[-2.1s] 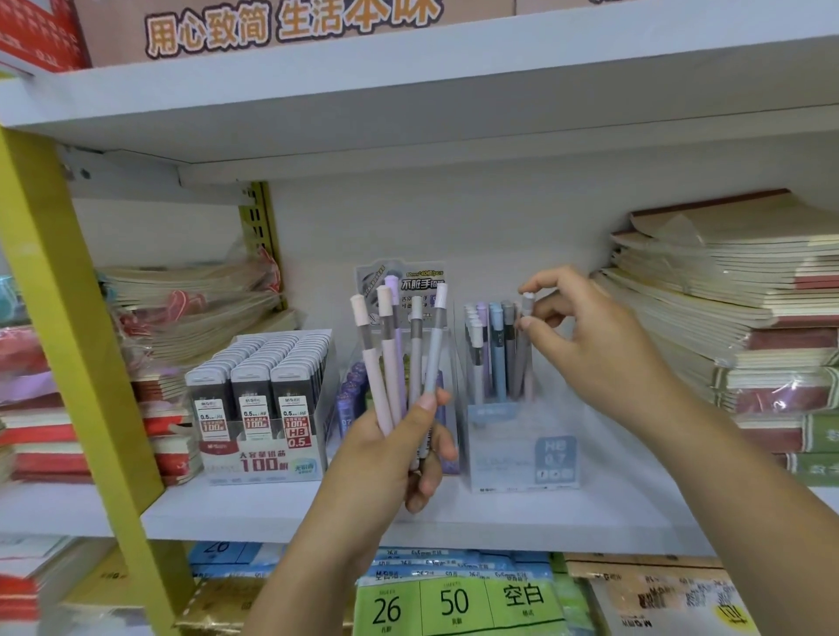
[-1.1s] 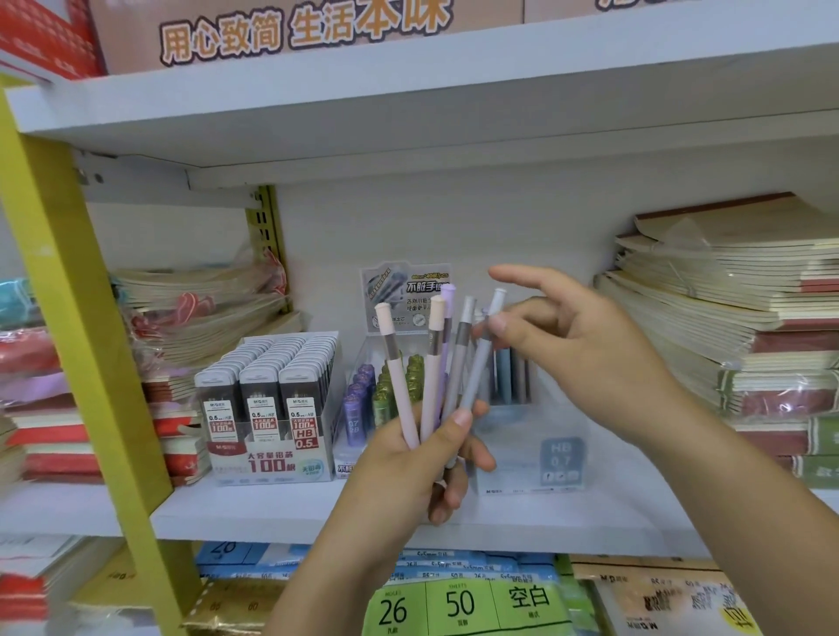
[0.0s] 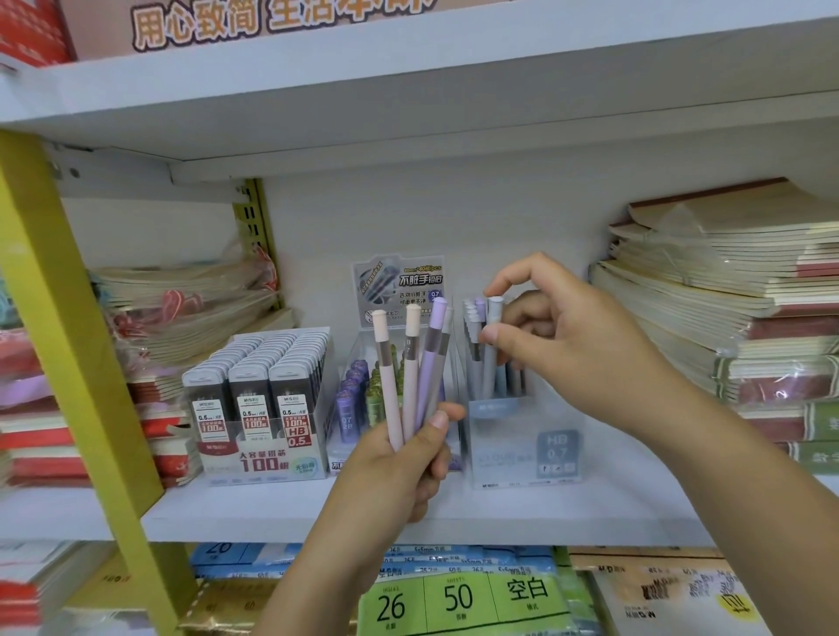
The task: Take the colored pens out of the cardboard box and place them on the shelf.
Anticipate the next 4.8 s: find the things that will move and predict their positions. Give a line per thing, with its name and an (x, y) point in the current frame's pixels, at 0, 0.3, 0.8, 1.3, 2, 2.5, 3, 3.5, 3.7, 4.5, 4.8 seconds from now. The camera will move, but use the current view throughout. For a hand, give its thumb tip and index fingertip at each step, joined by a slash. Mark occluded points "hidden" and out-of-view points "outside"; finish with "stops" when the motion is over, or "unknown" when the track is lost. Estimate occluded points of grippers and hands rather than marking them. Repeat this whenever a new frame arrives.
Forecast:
pale blue-white pen: (490, 351) (481, 368) stops
gray pen: (438, 367) (435, 363) (472, 353) (536, 334) (527, 349) (524, 355) (521, 355) stops
purple pen: (429, 365) (420, 359) (442, 356) (423, 359) (424, 363) (438, 360) (463, 359) (531, 306) (501, 340) (489, 348) hidden
pale pink pen: (410, 374) (404, 368) (420, 365) (403, 367) (403, 371) (409, 368) (433, 370) (409, 370) (410, 371) (407, 373) (418, 370)
pale pink pen: (389, 382) (384, 379) (394, 374) (388, 375) (390, 379) (391, 379) (410, 380) (402, 376) (399, 379) (399, 382) (409, 378)
left hand: (443, 415)/(468, 410) (436, 406)/(462, 395) (450, 406)/(481, 402) (437, 406)/(448, 430) (437, 405)/(431, 448) (444, 401)/(463, 453) (466, 411)/(494, 433) (438, 407)/(455, 419) (429, 401)/(451, 421) (424, 406)/(449, 427) (436, 407)/(462, 428)
right hand: (480, 328)/(488, 302) (472, 351)/(471, 327) (481, 304)/(481, 277) (532, 296)/(546, 276) (529, 314)/(521, 298) (517, 324)/(513, 311) (466, 324)/(455, 284) (538, 278)/(533, 247) (501, 311)/(491, 299) (494, 323)/(482, 298) (510, 289)/(488, 275)

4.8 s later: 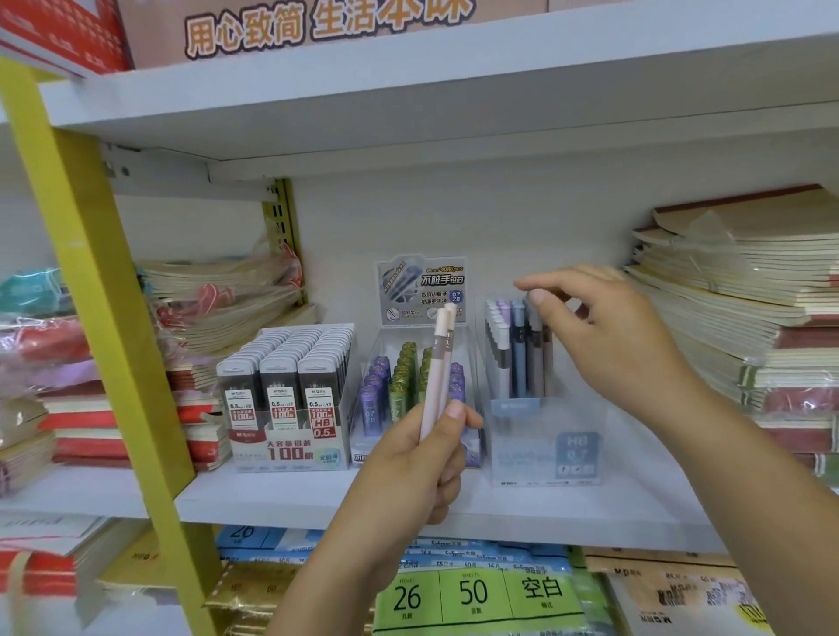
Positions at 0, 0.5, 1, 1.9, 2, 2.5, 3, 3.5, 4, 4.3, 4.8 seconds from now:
pale pink pen: (444, 367) (507, 342) (573, 339) (560, 350) (557, 354) (557, 355) (556, 356) (556, 356) (556, 356) hidden hidden
pale pink pen: (434, 375) (467, 377) (468, 371) (462, 367) (464, 368) (507, 360) (587, 332) (575, 351) (556, 357) (556, 357) hidden
left hand: (461, 404)/(484, 425) (486, 404)/(513, 423) (466, 398)/(495, 412) (458, 397)/(489, 407) (461, 397)/(492, 407) (502, 393)/(535, 397) (512, 435)/(503, 366) (510, 442)/(507, 371) (493, 446)/(484, 369) outside/(378, 608) outside
right hand: (534, 292)/(513, 278) (527, 297)/(525, 271) (575, 306)/(574, 288) (559, 323)/(557, 309) (554, 330)/(548, 313) (515, 327)/(496, 296) (584, 296)/(597, 275) (566, 321)/(574, 303) (581, 318)/(569, 275) (590, 603)/(585, 560) outside

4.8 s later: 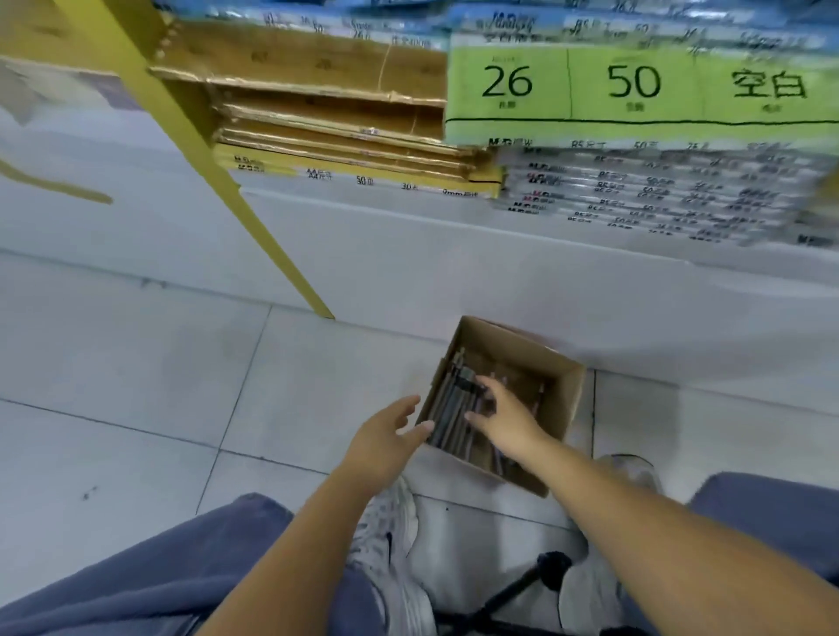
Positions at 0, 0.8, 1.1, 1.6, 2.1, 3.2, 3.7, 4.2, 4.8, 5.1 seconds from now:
left hand: (431, 420)/(419, 395) (421, 425)/(433, 402) (423, 423)/(432, 401) (425, 422)/(435, 397) (427, 421)/(444, 396) unknown
right hand: (461, 412)/(471, 373) (442, 402)/(460, 383) (433, 403)/(454, 386) (436, 398)/(448, 387) (458, 388)/(457, 381) unknown

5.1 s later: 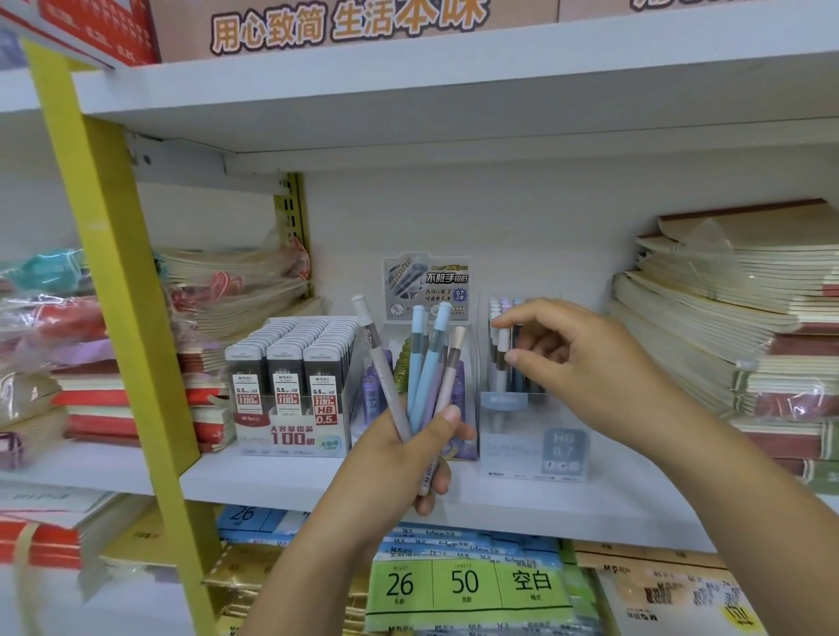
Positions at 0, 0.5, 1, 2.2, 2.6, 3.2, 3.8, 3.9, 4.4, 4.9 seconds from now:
pale pink pen: (444, 391) (482, 395) (577, 339) hidden hidden hidden hidden hidden hidden hidden
light blue pen: (427, 370) (460, 366) (443, 374) (457, 379) (479, 388) (501, 364) (535, 353) (534, 353) (527, 357) (520, 356)
purple pen: (434, 388) (471, 381) (452, 386) (467, 387) (477, 417) (464, 430) (455, 401) (455, 402) (445, 400) (443, 398)
light blue pen: (416, 368) (447, 364) (430, 372) (445, 379) (463, 384) (457, 378) (440, 381) (440, 383) (429, 381) (427, 379)
gray pen: (383, 367) (402, 365) (395, 369) (439, 372) (457, 379) (438, 381) (409, 383) (410, 383) (399, 382) (396, 381)
left hand: (455, 403)/(467, 427) (493, 423)/(494, 438) (474, 419)/(468, 446) (493, 439)/(462, 443) (512, 453)/(485, 454) (492, 445)/(480, 451) (473, 430)/(466, 457) (474, 431)/(465, 455) (465, 428)/(451, 467) (460, 426)/(445, 461)
right hand: (506, 356)/(487, 325) (488, 353)/(500, 317) (582, 305)/(589, 272) (534, 329)/(524, 311) (507, 341)/(513, 326) (532, 313)/(534, 294) (538, 325)/(535, 307) (535, 326)/(530, 304) (522, 330)/(528, 313) (525, 345)/(523, 305)

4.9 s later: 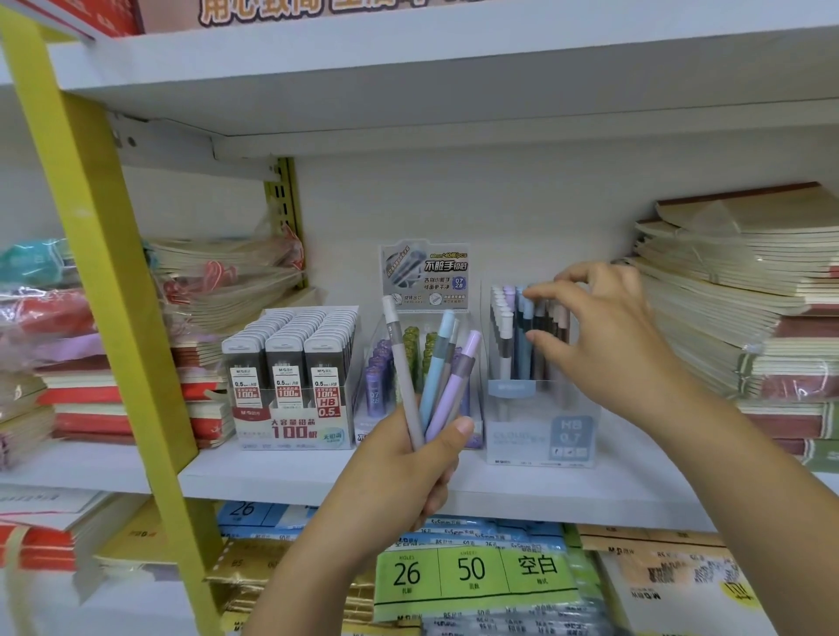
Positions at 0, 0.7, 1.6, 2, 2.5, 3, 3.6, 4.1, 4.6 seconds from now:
purple pen: (452, 387) (490, 382) (528, 347) (513, 332) hidden hidden hidden hidden hidden
gray pen: hidden (492, 398) (465, 389) (448, 383) (468, 383) (575, 299) (541, 338) (554, 339) (544, 348)
gray pen: hidden (475, 372) (450, 382) (434, 375) (447, 371) (457, 371) (444, 372) (451, 373) (451, 370)
light blue pen: (435, 368) (463, 372) (442, 375) (424, 368) (436, 365) (445, 366) (432, 365) stops
gray pen: (404, 371) (430, 372) (411, 372) (393, 368) stops
left hand: (469, 415)/(457, 451) (498, 428)/(480, 464) (468, 417)/(476, 462) (453, 408)/(441, 451) (472, 417)/(471, 448) (464, 409)/(479, 413) (448, 402)/(472, 400) stops
right hand: (530, 332)/(527, 292) (508, 322)/(512, 311) (530, 320)/(534, 306) (515, 310)/(512, 285) (521, 301)/(511, 285) (614, 238)/(639, 206) (539, 300)/(550, 280) (551, 311)/(552, 291) (538, 336)/(538, 297)

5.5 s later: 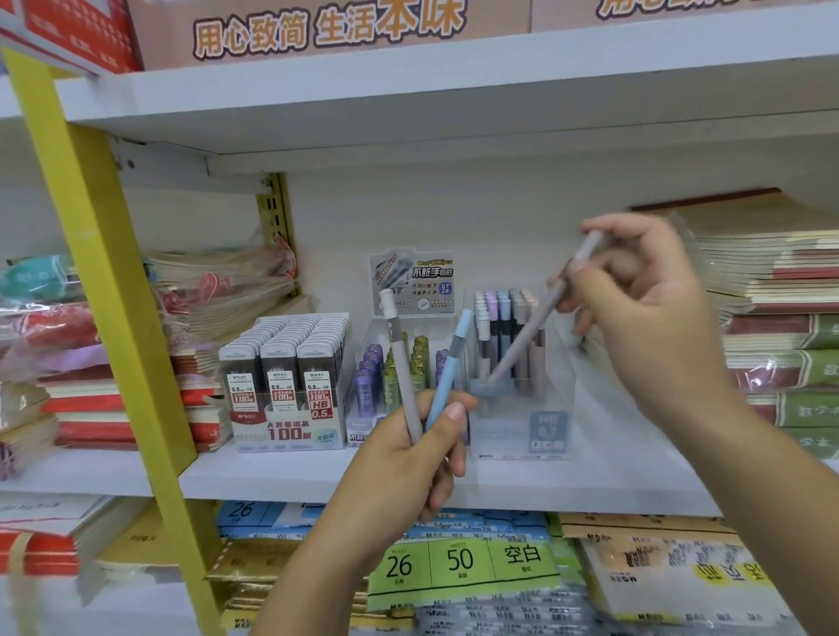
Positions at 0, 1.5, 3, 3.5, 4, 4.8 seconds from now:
gray pen: (541, 311) hidden (525, 357) (525, 357) (525, 357) hidden
light blue pen: (450, 371) (487, 382) (512, 333) (514, 333) (508, 343) (508, 343)
gray pen: (404, 367) (442, 375) (438, 363) (453, 363) (453, 360) (549, 335)
left hand: (459, 404)/(484, 406) (489, 415)/(510, 429) (447, 399)/(462, 411) (451, 400)/(473, 413) (447, 395)/(471, 407) (495, 416)/(485, 356)
right hand: (573, 262)/(580, 229) (484, 358)/(478, 327) (517, 319)/(510, 270) (517, 301)/(508, 276) (555, 280)/(533, 262) (543, 303)/(564, 266)

